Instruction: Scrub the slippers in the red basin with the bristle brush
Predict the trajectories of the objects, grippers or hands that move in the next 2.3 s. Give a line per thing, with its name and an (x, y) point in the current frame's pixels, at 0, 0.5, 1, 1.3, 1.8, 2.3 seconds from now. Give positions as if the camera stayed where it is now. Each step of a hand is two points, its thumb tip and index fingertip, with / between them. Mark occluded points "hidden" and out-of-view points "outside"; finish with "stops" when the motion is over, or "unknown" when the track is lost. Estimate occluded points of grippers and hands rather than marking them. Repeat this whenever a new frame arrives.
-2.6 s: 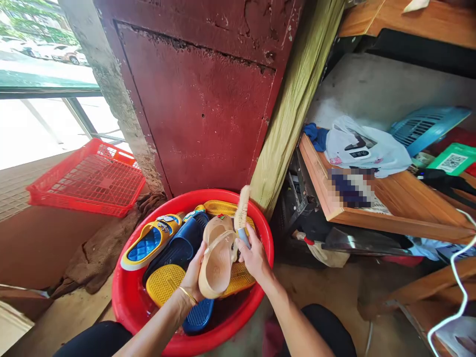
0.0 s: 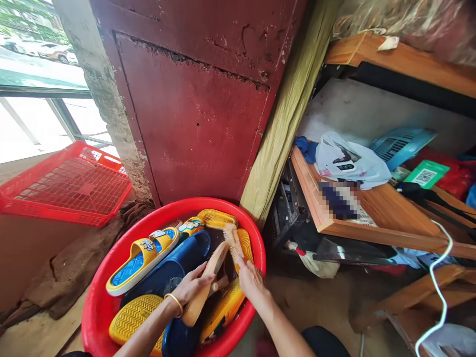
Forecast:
bristle brush with blue grip: (235, 247) (227, 250) (212, 262) (241, 244) (245, 246) (235, 250)
beige slipper: (206, 283) (204, 281) (194, 266) (206, 280) (219, 289) hidden
left hand: (215, 275)/(214, 263) (204, 263)/(215, 277) (196, 259)/(203, 260) (207, 267)/(214, 275) (215, 309)/(209, 284) unknown
right hand: (244, 273)/(236, 256) (237, 278)/(232, 261) (226, 301)/(219, 275) (240, 274)/(239, 259) (242, 268)/(243, 255) (237, 283)/(237, 262)

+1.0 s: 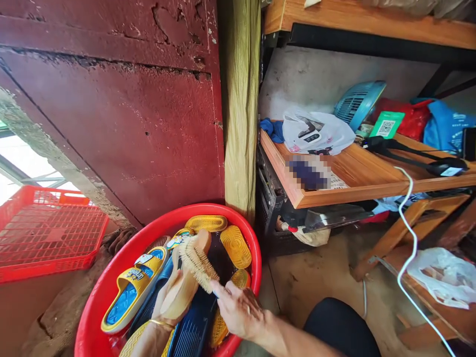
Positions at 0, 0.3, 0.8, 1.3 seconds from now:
bristle brush with blue grip: (201, 269) (229, 241) (234, 241) (226, 248)
beige slipper: (186, 278) (200, 287) (212, 292) hidden
left hand: (185, 270)/(196, 268) (197, 275)/(208, 279) (211, 312)/(202, 291) unknown
right hand: (222, 301)/(211, 279) (234, 270)/(231, 255) (236, 263)/(235, 250) (234, 279)/(230, 259)

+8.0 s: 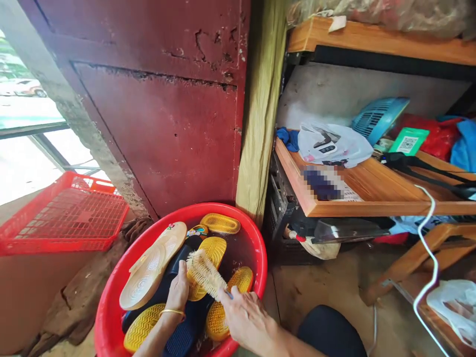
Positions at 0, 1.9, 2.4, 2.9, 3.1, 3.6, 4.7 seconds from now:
bristle brush with blue grip: (209, 277) (231, 250) (245, 240) (231, 251) (235, 252) (242, 245) (240, 248)
small yellow child's slipper with teal insole: hidden (209, 266) (227, 268) (224, 277) (224, 277) (226, 275) (234, 283)
right hand: (232, 306)/(219, 283) (241, 264)/(237, 259) (254, 259)/(251, 250) (246, 277)/(239, 260) (248, 278)/(240, 266) (252, 267)/(247, 254) (249, 268)/(247, 255)

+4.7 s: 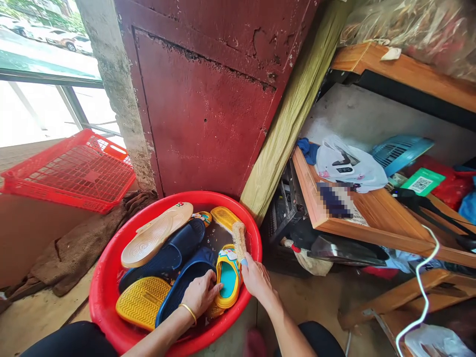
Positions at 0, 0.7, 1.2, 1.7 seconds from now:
left hand: (220, 285)/(216, 286) (214, 284)/(219, 281) (217, 281)/(220, 271) (214, 266)/(210, 261)
right hand: (246, 265)/(244, 252) (247, 261)/(246, 251) (239, 269)/(248, 250) (238, 273)/(247, 247)

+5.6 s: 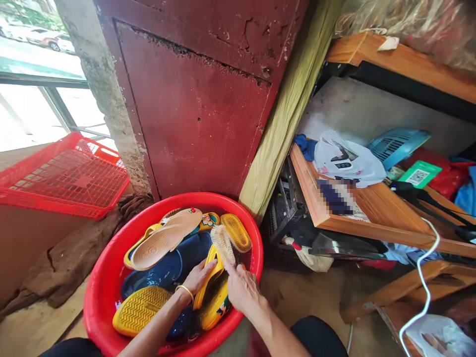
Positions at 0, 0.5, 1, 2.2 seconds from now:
bristle brush with blue grip: (224, 247) (224, 248) (229, 236) (217, 264)
small yellow child's slipper with teal insole: (209, 273) (213, 274) hidden (202, 240)
right hand: (235, 278)/(228, 260) (234, 278)/(226, 265) (238, 266)/(231, 252) (232, 299)/(223, 276)

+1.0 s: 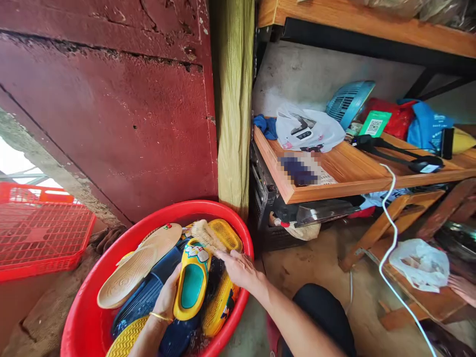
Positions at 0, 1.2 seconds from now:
bristle brush with blue grip: (210, 240) (199, 274)
right hand: (227, 265)/(218, 254) (223, 302)/(210, 283)

